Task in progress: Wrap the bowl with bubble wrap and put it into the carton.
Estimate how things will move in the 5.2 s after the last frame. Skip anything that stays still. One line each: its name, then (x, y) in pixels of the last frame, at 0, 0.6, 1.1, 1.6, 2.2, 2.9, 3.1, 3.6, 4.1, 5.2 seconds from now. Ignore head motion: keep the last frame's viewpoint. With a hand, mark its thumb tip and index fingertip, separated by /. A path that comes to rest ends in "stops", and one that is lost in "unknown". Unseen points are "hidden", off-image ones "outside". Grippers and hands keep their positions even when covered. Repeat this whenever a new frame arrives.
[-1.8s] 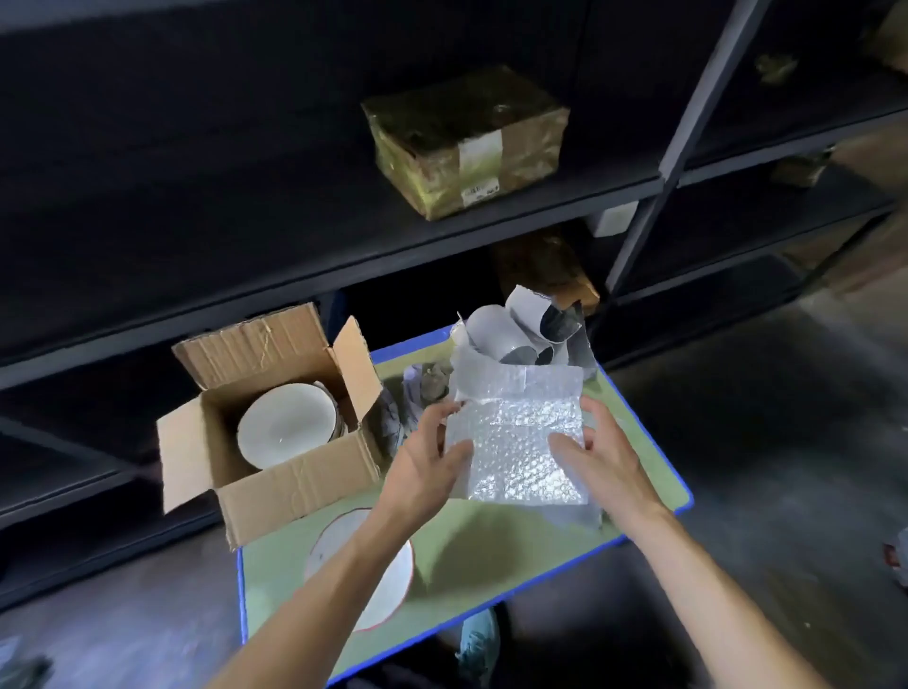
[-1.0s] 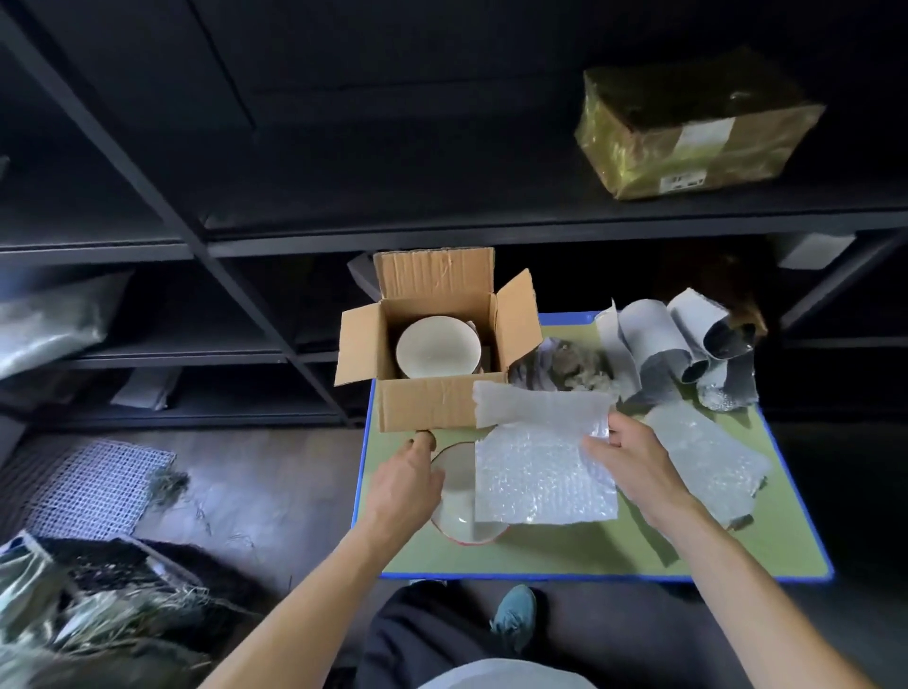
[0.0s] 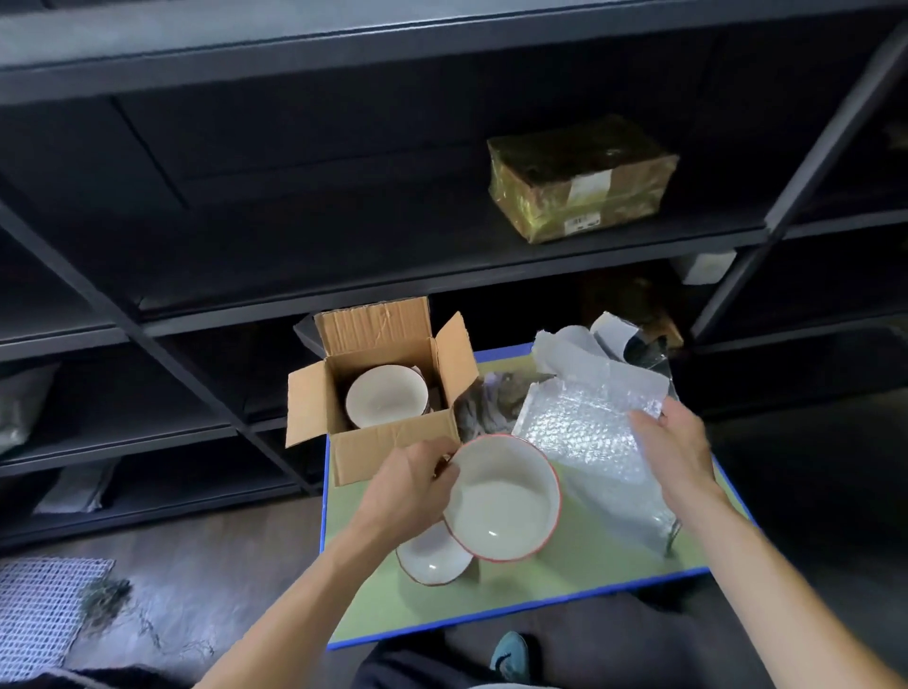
large white bowl with red rim: (501, 497) (537, 442) (501, 407) (399, 402) (378, 371) (383, 386) (381, 387) (381, 392) (380, 393) (371, 390)
bubble wrap sheet: (596, 409) (544, 499) (494, 475) (406, 468) (383, 422) (363, 426) (361, 427) hidden hidden hidden
left hand: (451, 461)/(462, 466) (481, 422)/(493, 424) (447, 379)/(440, 389) (356, 386)/(369, 386) (333, 364)/(347, 367) (330, 384)/(340, 385) (327, 383)/(341, 383) (351, 392)/(353, 377) (356, 392)/(355, 365) (335, 388)/(332, 363)
right hand: (634, 416)/(650, 434) (582, 415)/(559, 414) (537, 398)/(518, 397) (433, 388)/(420, 390) (413, 367)/(407, 372) (423, 386)/(419, 377) (423, 394)/(421, 373) (420, 395)/(417, 353) (414, 392)/(408, 346) (348, 417)/(398, 353)

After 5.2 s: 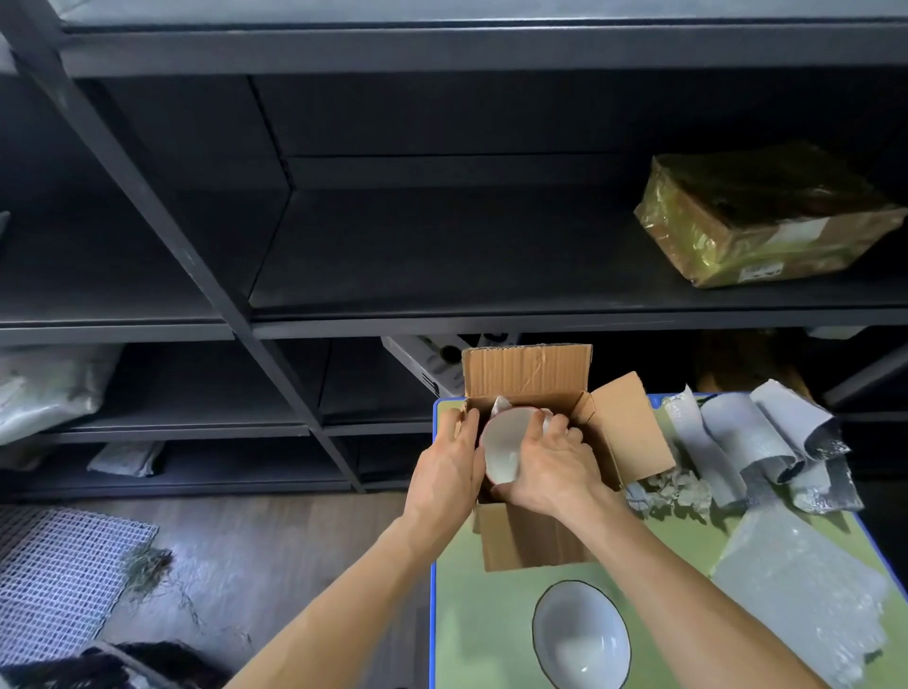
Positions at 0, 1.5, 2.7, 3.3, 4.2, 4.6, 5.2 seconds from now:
small white bowl with brown rim: (580, 638) (580, 638) (580, 638) (580, 638) (585, 642) (700, 646) (773, 615)
bubble wrap sheet: (799, 592) (799, 592) (798, 593) (728, 584) (692, 597) (755, 600) (783, 677)
left hand: (479, 443)/(473, 409) (706, 609)/(697, 587) (712, 566)/(724, 573) (653, 611)/(666, 598) (540, 610)/(541, 592) (647, 603)/(651, 604) (719, 592)/(720, 579)
right hand: (490, 478)/(547, 405) (747, 633)/(731, 615) (845, 658)/(848, 633) (778, 616)/(803, 631) (750, 617)/(751, 623) (820, 638)/(814, 644) (839, 590)/(779, 586)

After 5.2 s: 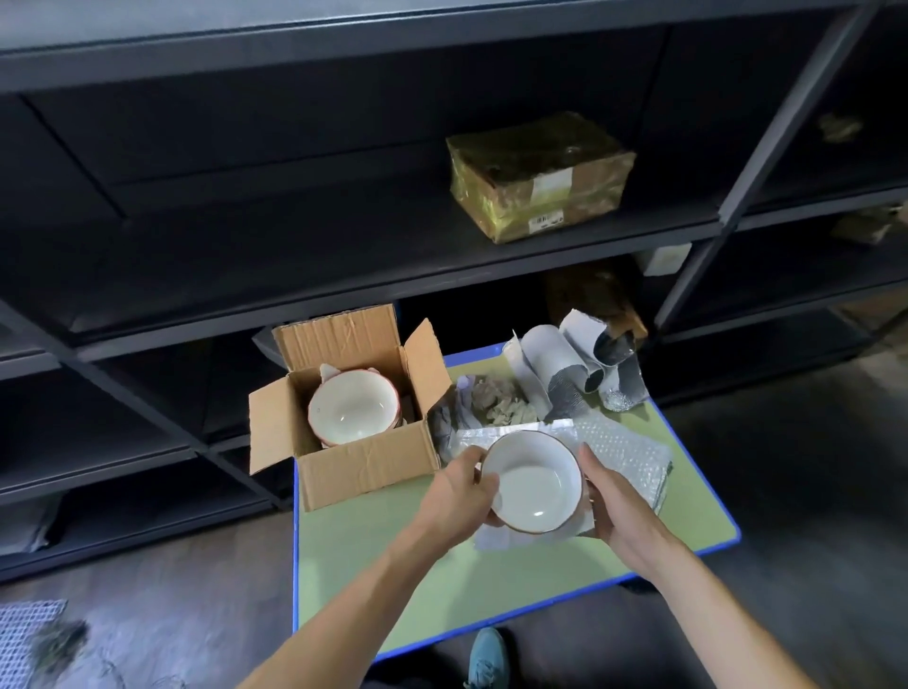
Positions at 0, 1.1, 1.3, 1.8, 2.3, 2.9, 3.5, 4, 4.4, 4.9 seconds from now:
small white bowl with brown rim: (531, 482) (456, 437) (418, 434) (344, 398) (357, 402) (356, 406) (354, 409) (348, 404) stops
bubble wrap sheet: (546, 528) (443, 506) (404, 500) (321, 448) (346, 355) hidden hidden hidden hidden hidden
left hand: (490, 475)/(496, 467) (427, 437)/(436, 426) (383, 434)/(396, 434) (295, 384)/(300, 412) (299, 397)/(308, 395) (303, 393)/(315, 380) (316, 394)/(309, 392) (300, 402)/(302, 392) (290, 404)/(293, 388) (290, 403)/(292, 387)
right hand: (574, 449)/(544, 461) (484, 407)/(477, 435) (445, 400)/(449, 432) (382, 378)/(375, 397) (385, 392)/(383, 395) (391, 399)/(387, 380) (395, 414)/(383, 382) (336, 433)/(363, 388) (328, 426)/(351, 380) (330, 426)/(352, 390)

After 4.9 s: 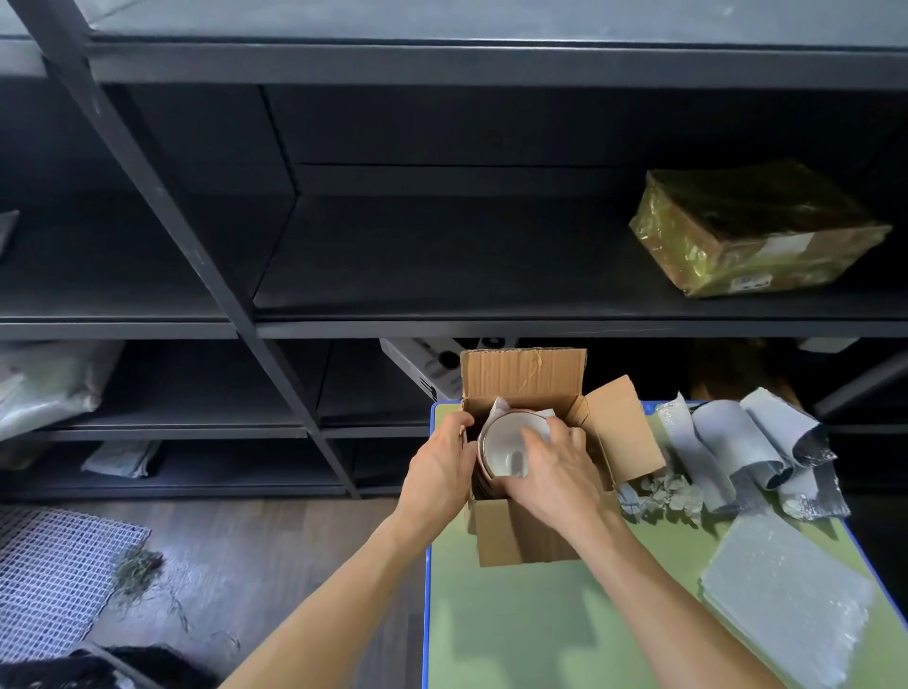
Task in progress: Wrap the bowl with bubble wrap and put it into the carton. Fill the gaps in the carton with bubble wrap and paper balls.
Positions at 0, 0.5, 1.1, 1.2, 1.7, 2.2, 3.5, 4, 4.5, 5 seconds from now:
bubble wrap sheet: (787, 598) (787, 598) (787, 598) (787, 598) (787, 598) (787, 598) (798, 599) (830, 589) (766, 435) (668, 411)
left hand: (471, 437)/(471, 419) (475, 440)/(472, 419) (530, 478)/(531, 472) (551, 489)/(550, 486) (692, 533)/(682, 541) (759, 577)/(730, 546) (738, 574)/(735, 559) (775, 537)/(778, 532) (676, 447)/(686, 454) (598, 466)/(594, 478)
right hand: (505, 471)/(526, 434) (503, 473)/(523, 434) (578, 506)/(571, 478) (598, 510)/(588, 487) (716, 539)/(700, 518) (820, 608)/(817, 572) (855, 622)/(862, 616) (903, 588)/(897, 598) (831, 420)/(821, 431) (729, 380)/(752, 385)

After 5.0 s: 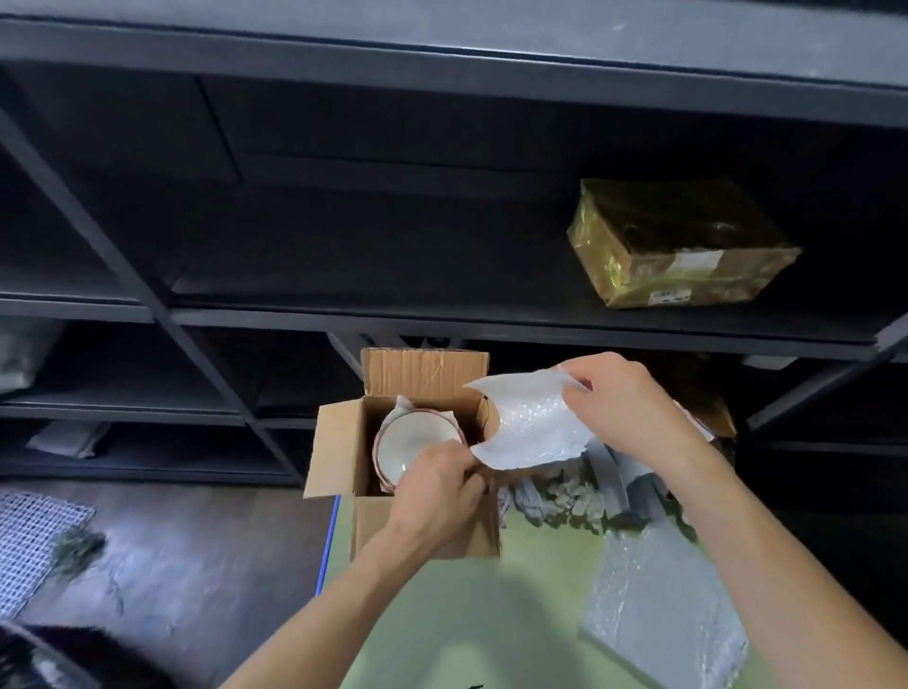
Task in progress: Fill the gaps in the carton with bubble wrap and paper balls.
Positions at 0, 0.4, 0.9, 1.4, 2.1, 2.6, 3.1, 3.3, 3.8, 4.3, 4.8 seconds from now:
bubble wrap sheet: (532, 418) (481, 433) (460, 442) (465, 438) (460, 439) (466, 457) stops
bubble wrap sheet: (664, 608) (664, 608) (664, 608) (664, 608) (664, 608) (664, 608) (664, 608) (664, 608) (648, 610) (640, 600) (639, 528)
left hand: (476, 468)/(472, 479) (466, 458)/(467, 455) (457, 459)/(465, 462) (453, 462)/(460, 460) (456, 462)/(458, 470) (468, 459)/(453, 473) (596, 552)/(591, 548) (623, 567)/(614, 549) (607, 584)/(598, 562) (600, 553)/(596, 563) (582, 509)/(577, 527)
right hand: (586, 390)/(598, 396) (517, 407)/(509, 408) (480, 433)/(475, 432) (484, 416)/(478, 417) (481, 439)/(473, 436) (532, 443)/(525, 450) (626, 539)/(617, 535) (682, 593)/(674, 573) (703, 651)/(720, 652) (691, 626)/(700, 632) (698, 541)/(706, 557)

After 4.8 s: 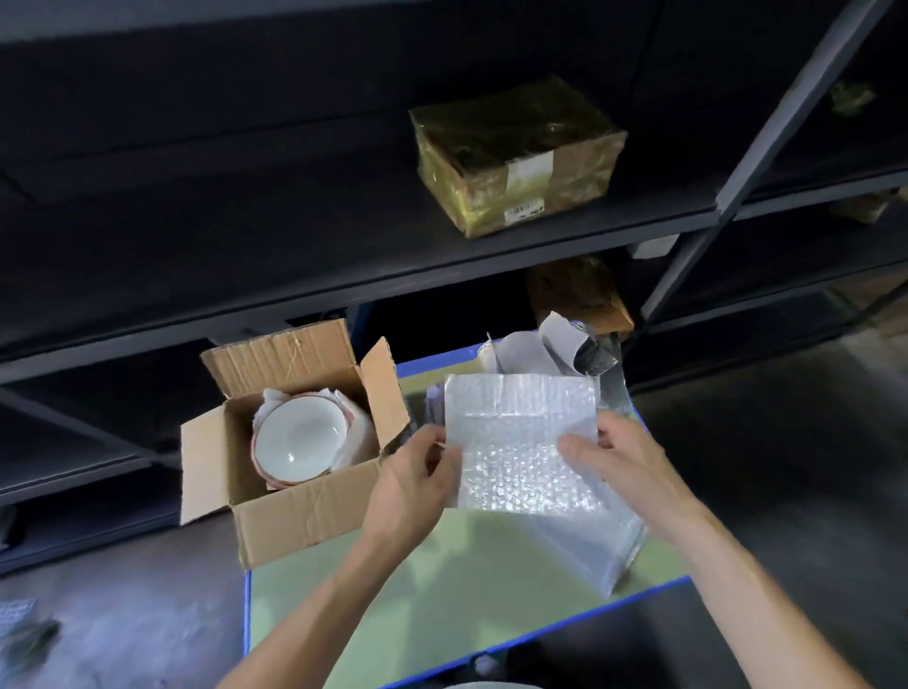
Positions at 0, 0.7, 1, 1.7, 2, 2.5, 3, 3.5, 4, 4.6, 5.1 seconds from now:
bubble wrap sheet: (522, 443) (182, 416) (190, 430) (289, 420) (306, 416) (332, 403) (357, 424) stops
bubble wrap sheet: hidden (384, 521) (384, 521) (384, 521) (384, 521) (384, 521) (384, 521) (384, 521) (656, 487) (637, 482) (623, 490)
left hand: (454, 444)/(451, 463) (337, 431)/(341, 417) (336, 432)/(341, 427) (328, 434)/(336, 430) (330, 434)/(337, 431) (335, 440)/(340, 438) (425, 456)/(428, 456) (535, 499)/(530, 475) (534, 483)/(530, 488) (522, 483)/(526, 475) (528, 536)/(530, 497)
right hand: (558, 439)/(576, 450) (366, 365)/(346, 372) (355, 377)/(344, 389) (349, 409)/(351, 409) (347, 411)/(340, 399) (353, 432)/(340, 419) (453, 459)/(437, 418) (623, 540)/(620, 501) (624, 533)/(635, 494) (621, 511)/(612, 508) (623, 518)/(613, 515)

